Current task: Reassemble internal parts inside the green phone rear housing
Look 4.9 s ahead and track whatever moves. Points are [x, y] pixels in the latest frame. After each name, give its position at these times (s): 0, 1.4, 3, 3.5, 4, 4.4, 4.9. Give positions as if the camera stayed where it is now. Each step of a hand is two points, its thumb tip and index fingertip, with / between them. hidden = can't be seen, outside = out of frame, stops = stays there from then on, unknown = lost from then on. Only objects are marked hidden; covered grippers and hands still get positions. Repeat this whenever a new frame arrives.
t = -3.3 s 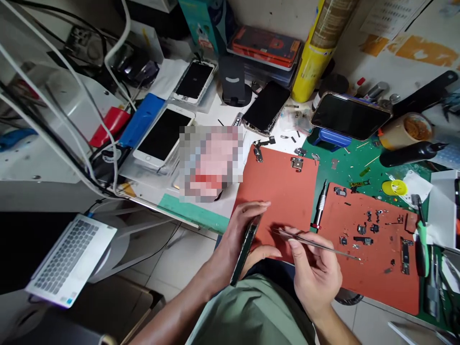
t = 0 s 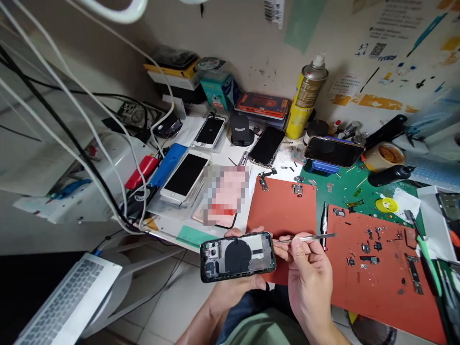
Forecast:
green phone rear housing: [237, 257] [236, 256] [252, 272] [255, 275] [259, 278] [262, 280] [262, 236]
metal tweezers: [305, 238] [308, 244] [320, 266] [313, 266] [314, 266] [318, 274] [343, 299]
left hand: [268, 283]/[246, 236] [262, 284]/[239, 238] [277, 292]/[268, 238] unknown
right hand: [296, 238]/[293, 242] [296, 242]/[293, 244] [297, 266]/[300, 259] [293, 264]/[288, 253] [294, 263]/[289, 255] [299, 267]/[294, 260] [314, 270]/[309, 262]

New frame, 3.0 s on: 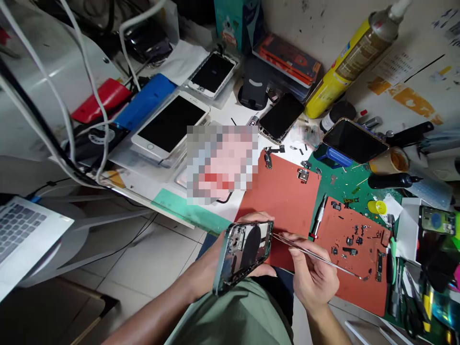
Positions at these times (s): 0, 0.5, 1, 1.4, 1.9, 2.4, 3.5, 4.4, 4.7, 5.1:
green phone rear housing: [244, 254] [247, 257] [250, 260] [253, 262] [259, 217] [276, 224] [267, 214] stops
metal tweezers: [316, 256] [309, 255] [310, 254] [314, 264] [349, 296] [345, 295] [310, 234] stops
right hand: [290, 252]/[296, 246] [285, 249]/[286, 239] [286, 247]/[287, 241] [292, 252]/[294, 248] [312, 260]/[321, 256] [312, 264]/[304, 259] [296, 231]/[283, 242] [297, 232]/[283, 232] [296, 231]/[285, 234] [296, 231]/[286, 235]

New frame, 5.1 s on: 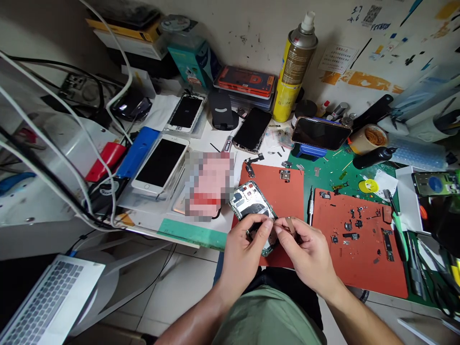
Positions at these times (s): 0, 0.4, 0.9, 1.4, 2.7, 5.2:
green phone rear housing: [254, 218] [254, 214] [250, 224] [244, 222] [244, 239] hidden
metal tweezers: [292, 231] [296, 222] [301, 182] [323, 185] [341, 277] [330, 245]
left hand: [269, 219]/[272, 224] [267, 216]/[269, 221] [257, 229]/[264, 218] [252, 230]/[237, 208] [250, 239]/[237, 211] unknown
right hand: [279, 229]/[272, 234] [282, 223]/[275, 229] [301, 192]/[308, 200] [314, 190]/[311, 205] [324, 268]/[313, 261] [322, 244]/[317, 237]

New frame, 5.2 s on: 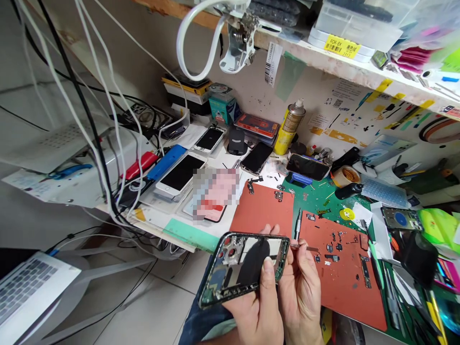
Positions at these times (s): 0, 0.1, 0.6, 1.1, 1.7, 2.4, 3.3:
green phone rear housing: hidden [242, 255] [249, 233] [250, 235] [252, 242] [253, 246] [250, 274]
metal tweezers: [308, 249] [313, 250] [323, 259] [325, 258] [325, 256] [324, 257] [312, 290]
right hand: [301, 245]/[299, 245] [303, 245]/[301, 246] [315, 251]/[304, 249] [316, 250]/[309, 248] [318, 250]/[316, 250] [318, 253]/[317, 253] [291, 271]/[298, 264]

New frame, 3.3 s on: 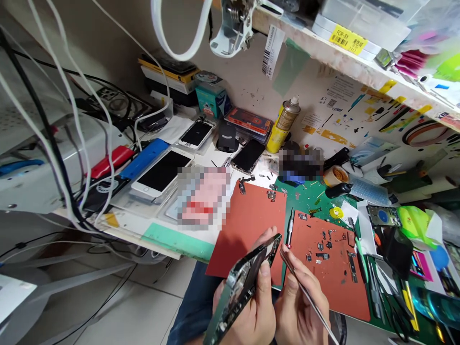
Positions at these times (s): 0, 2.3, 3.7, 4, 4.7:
green phone rear housing: [244, 285] [264, 283] hidden [225, 248] [224, 249]
metal tweezers: [309, 297] [311, 295] [300, 219] [304, 219] [307, 216]
left hand: [262, 265]/[266, 238] [272, 267]/[270, 239] unknown
right hand: [287, 277]/[295, 270] [288, 268]/[292, 262] [287, 215]/[285, 210] [291, 213]/[288, 211] [291, 213]/[289, 210]

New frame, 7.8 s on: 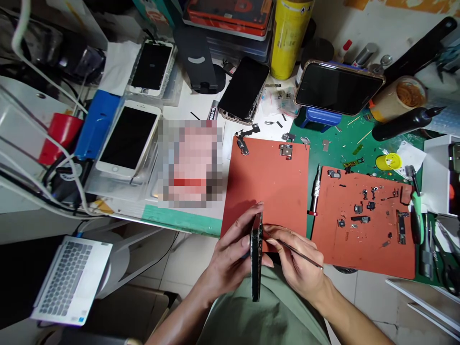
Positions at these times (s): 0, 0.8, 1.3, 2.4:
green phone rear housing: [257, 255] [255, 253] [249, 249] [252, 251]
metal tweezers: [293, 249] [294, 247] [297, 235] [297, 243]
left hand: [261, 257]/[262, 236] [260, 259]/[260, 229] [259, 247]/[255, 211] [266, 261]/[256, 219]
right hand: [276, 243]/[265, 238] [279, 240]/[266, 239] [278, 233]/[268, 234] [277, 239]/[267, 236]

